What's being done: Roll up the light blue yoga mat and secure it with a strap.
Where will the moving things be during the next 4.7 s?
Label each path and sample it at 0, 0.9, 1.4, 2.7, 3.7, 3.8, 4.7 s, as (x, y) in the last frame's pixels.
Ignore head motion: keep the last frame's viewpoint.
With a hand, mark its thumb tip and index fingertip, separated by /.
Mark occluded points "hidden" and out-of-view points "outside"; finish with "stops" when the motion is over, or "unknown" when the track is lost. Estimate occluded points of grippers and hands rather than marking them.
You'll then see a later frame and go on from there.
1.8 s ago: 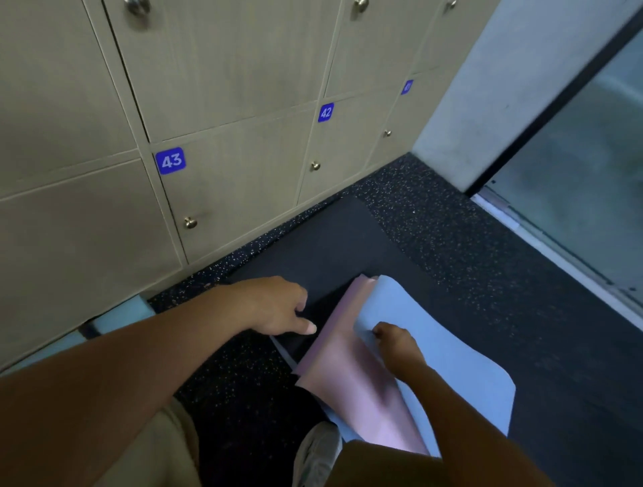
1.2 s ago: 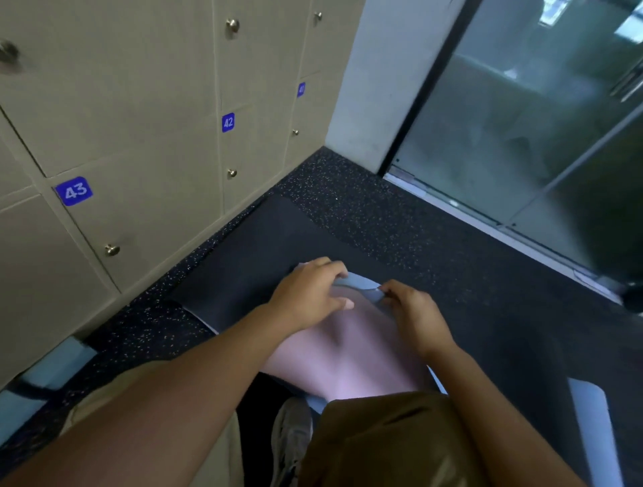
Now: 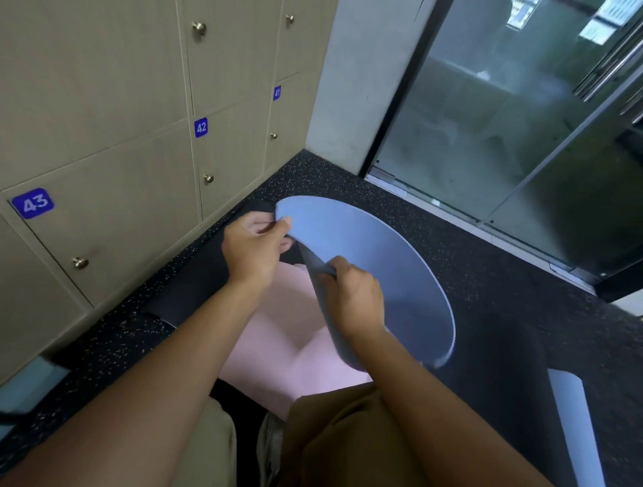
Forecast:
light blue yoga mat: (377, 266) (248, 356) (185, 472) hidden hidden hidden hidden
left hand: (287, 220)/(277, 217) (197, 309)/(180, 320) (0, 425)/(20, 387) unknown
right hand: (337, 274)/(336, 279) (288, 328)/(289, 319) (330, 363)/(324, 359) unknown

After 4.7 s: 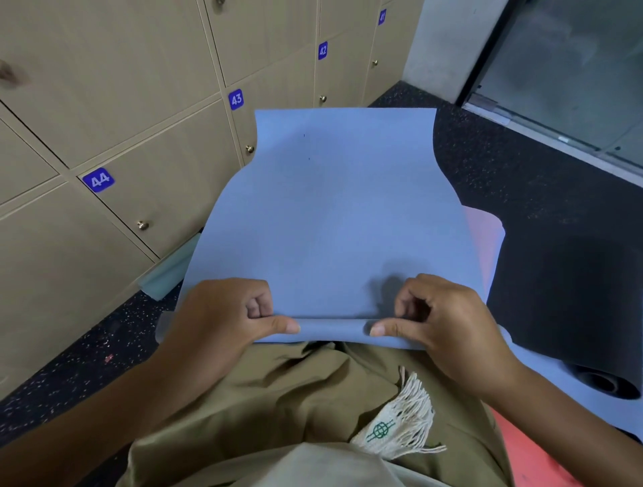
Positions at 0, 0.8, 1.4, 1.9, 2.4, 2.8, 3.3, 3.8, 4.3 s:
light blue yoga mat: (337, 231) (342, 224) (346, 216) (348, 201) (345, 192) (347, 188) (346, 175) (350, 169) (352, 166)
left hand: (306, 331)/(259, 325) (299, 315)/(271, 305) (299, 285)/(276, 292) (300, 270)/(284, 269) (304, 252)/(288, 260) (303, 237)/(294, 243) (303, 236)/(290, 235) (310, 216)/(306, 214) (313, 218)/(303, 211)
right hand: (371, 336)/(404, 318) (372, 322)/(398, 308) (379, 289)/(405, 291) (377, 248)/(396, 254) (377, 253)/(401, 259) (382, 261)/(398, 252) (382, 231)/(396, 233) (384, 230)/(402, 230) (388, 219)/(395, 223)

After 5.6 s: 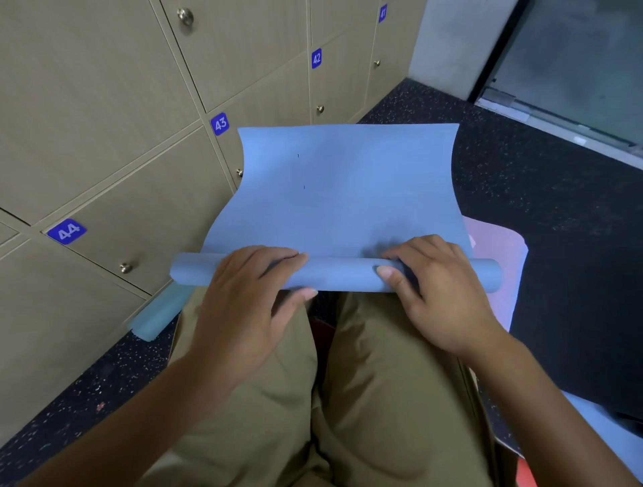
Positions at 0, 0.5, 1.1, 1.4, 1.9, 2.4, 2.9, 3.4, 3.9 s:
light blue yoga mat: (342, 216) (341, 209) (342, 204) (342, 201) (343, 200) (340, 209) (328, 328) (325, 458) (323, 442)
left hand: (306, 287)/(299, 260) (310, 258)/(304, 243) (311, 242)/(308, 226) (319, 247)/(307, 220) (323, 227)/(304, 210) (315, 247)/(277, 211) (288, 413)/(252, 351) outside outside/(261, 468)
right hand: (387, 263)/(387, 266) (388, 252)/(399, 245) (379, 241)/(387, 234) (379, 228)/(389, 217) (368, 236)/(391, 214) (367, 242)/(398, 212) (374, 395)/(405, 329) outside/(415, 481) outside/(400, 455)

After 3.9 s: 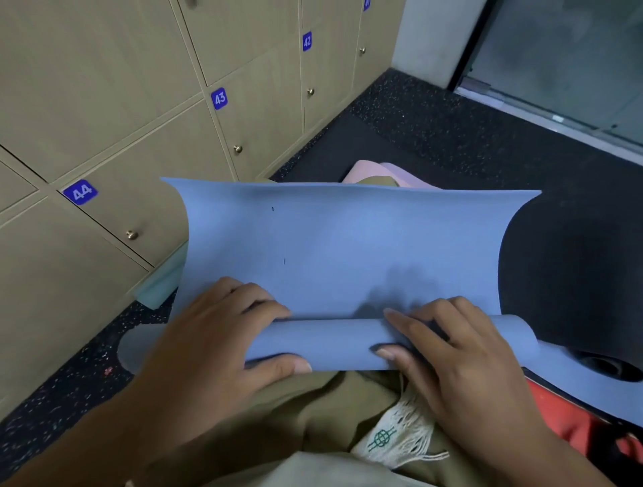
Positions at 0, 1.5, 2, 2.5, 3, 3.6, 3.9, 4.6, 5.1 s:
light blue yoga mat: (337, 296) (339, 256) (338, 245) (338, 235) (334, 224) (334, 207) (335, 199) (331, 182) (332, 147)
left hand: (308, 358)/(288, 323) (320, 308)/(318, 262) (321, 274)/(316, 242) (320, 270)/(316, 231) (328, 240)/(314, 213) (329, 233)/(325, 196) (336, 224)/(324, 181) (353, 206)/(312, 176) (350, 169)/(316, 148)
right hand: (387, 336)/(395, 310) (391, 262)/(391, 249) (396, 287)/(403, 252) (382, 256)/(390, 222) (385, 251)/(396, 222) (366, 215)/(379, 185) (381, 207)/(394, 176) (402, 171)/(439, 142) (438, 123)/(471, 89)

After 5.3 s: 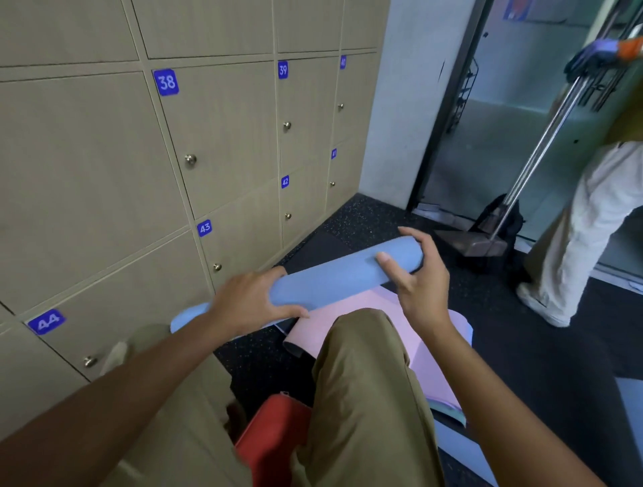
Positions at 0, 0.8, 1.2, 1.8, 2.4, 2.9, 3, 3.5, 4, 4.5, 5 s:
light blue yoga mat: (301, 288) (292, 331) (284, 335) (297, 343) (332, 335) (338, 357) stops
black elastic strap: hidden hidden hidden hidden hidden outside outside outside outside (548, 468) (545, 434)
left hand: (312, 315)/(287, 285) (332, 331)/(305, 290) (318, 335)/(292, 295) (332, 348)/(304, 306) (410, 352)/(387, 302) (454, 404)/(418, 347) (456, 407)/(418, 352) (460, 413)/(420, 360) stops
right hand: (380, 253)/(398, 231) (300, 272)/(301, 229) (280, 286)/(281, 243) (313, 290)/(299, 254) (454, 332)/(455, 283) (513, 433)/(508, 384) (534, 475)/(522, 431) outside outside (562, 461)/(533, 439) (523, 424)/(517, 400)

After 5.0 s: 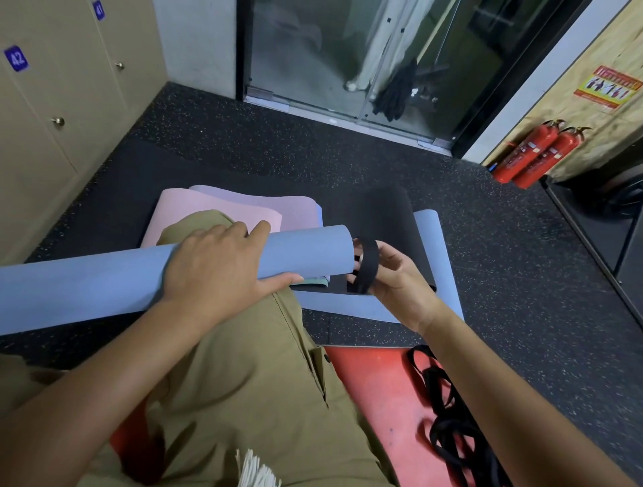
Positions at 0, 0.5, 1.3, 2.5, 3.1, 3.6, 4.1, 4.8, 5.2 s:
light blue yoga mat: (156, 276) (148, 277) (139, 280) (150, 274) outside outside outside outside outside
black elastic strap: (366, 266) (344, 243) (293, 240) (246, 257) (141, 169) outside outside outside outside
left hand: (300, 277)/(255, 245) (300, 273)/(257, 242) (321, 265)/(290, 206) (231, 317)/(225, 215) (135, 228)/(113, 141) outside outside outside outside
right hand: (354, 266)/(349, 248) (329, 256)/(326, 221) (312, 237)/(310, 210) (318, 206)/(307, 193) (230, 152)/(252, 125) (57, 182)/(56, 177) (1, 241)/(3, 238) (33, 265)/(35, 264) (34, 259)/(36, 258)

